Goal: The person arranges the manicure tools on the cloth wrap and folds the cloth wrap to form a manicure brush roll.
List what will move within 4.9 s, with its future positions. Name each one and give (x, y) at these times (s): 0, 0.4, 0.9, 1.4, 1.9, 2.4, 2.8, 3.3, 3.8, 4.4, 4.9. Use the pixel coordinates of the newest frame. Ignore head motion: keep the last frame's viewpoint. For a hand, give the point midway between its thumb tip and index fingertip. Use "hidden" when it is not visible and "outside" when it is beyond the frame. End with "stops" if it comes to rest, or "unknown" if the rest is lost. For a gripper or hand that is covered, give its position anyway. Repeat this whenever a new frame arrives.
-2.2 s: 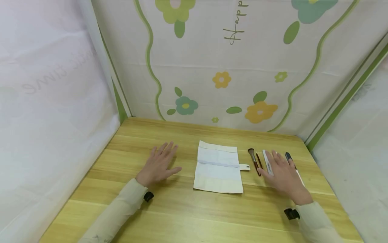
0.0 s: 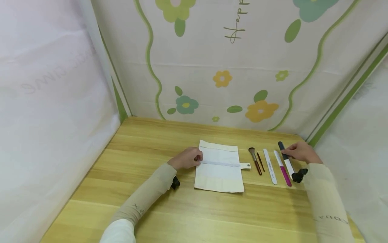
dark blue and white nail file: (287, 159) (257, 147) (215, 139) (204, 139) (205, 146) (205, 153) (205, 157) (204, 159) (204, 162) (204, 166) (204, 172)
left hand: (200, 164) (200, 164) (201, 163) (202, 162) (201, 162) (200, 176) stops
right hand: (286, 155) (255, 141) (213, 132) (204, 131) (205, 139) (206, 147) (206, 151) (207, 149) (204, 144) (204, 150) (218, 148)

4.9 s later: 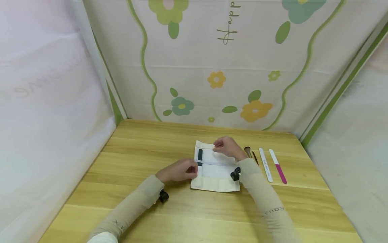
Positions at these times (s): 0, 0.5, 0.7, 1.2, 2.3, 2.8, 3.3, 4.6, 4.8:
white nail file: (266, 165) (266, 165) (266, 165) (266, 165) (253, 154) (221, 147) (208, 143) (208, 162) (208, 163)
left hand: (196, 177) (202, 166) (204, 163) stops
right hand: (214, 148) (259, 151) (266, 155) (265, 158) (251, 148) (219, 140) (208, 136) (210, 156) (211, 155)

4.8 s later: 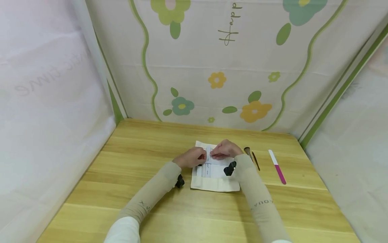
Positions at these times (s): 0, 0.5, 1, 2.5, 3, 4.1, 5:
white nail file: (208, 163) (208, 164) (207, 166) (207, 171) stops
pink and white nail file: (277, 167) (277, 167) (277, 167) (277, 167) (278, 166) (259, 154) (219, 143)
left hand: (205, 162) (205, 162) (205, 162) (215, 164) stops
right hand: (211, 154) (209, 146) (209, 150) (278, 156) (278, 163) (259, 150) (220, 138)

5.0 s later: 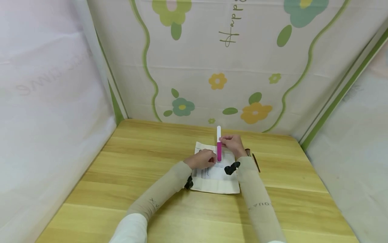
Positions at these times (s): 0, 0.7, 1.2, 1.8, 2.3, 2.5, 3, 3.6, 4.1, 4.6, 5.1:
pink and white nail file: (219, 144) (218, 151) (217, 159) (216, 163) (217, 164) (216, 164) (216, 169) stops
large brown brush: (248, 153) (248, 153) (248, 153) (248, 153) (248, 153) (248, 153) (248, 153) (248, 153) (251, 163) (250, 162) (238, 154)
right hand: (220, 139) (220, 148) (220, 155) (220, 149) (217, 151) (217, 152) (217, 157) (241, 149) (251, 155) (250, 158) (239, 149)

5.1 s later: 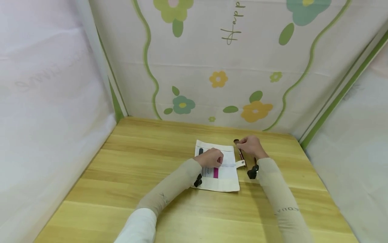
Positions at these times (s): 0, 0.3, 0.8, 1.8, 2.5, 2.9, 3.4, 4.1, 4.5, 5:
large brown brush: (241, 153) (233, 145) (223, 147) (223, 156) (222, 158) (223, 164) (224, 165) (225, 170) stops
thin brown brush: (257, 160) (257, 160) (257, 160) (257, 160) (257, 160) (257, 160) (257, 160) (258, 162) (258, 162) (246, 147)
right hand: (239, 147) (232, 139) (225, 140) (224, 152) (223, 152) (223, 157) (226, 155) (258, 159) (257, 160) (244, 145)

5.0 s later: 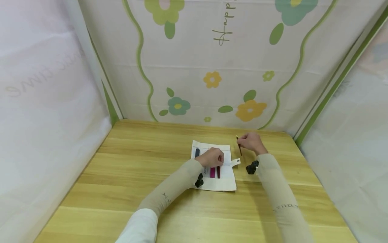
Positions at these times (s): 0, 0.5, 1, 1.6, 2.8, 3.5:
thin brown brush: (239, 145) (222, 150) (222, 155) (222, 161) (224, 165) (224, 165)
left hand: (222, 165) (222, 164) (222, 165) (218, 165) (209, 154) (192, 143)
right hand: (240, 144) (223, 146) (223, 154) (225, 157) (230, 158) (239, 185)

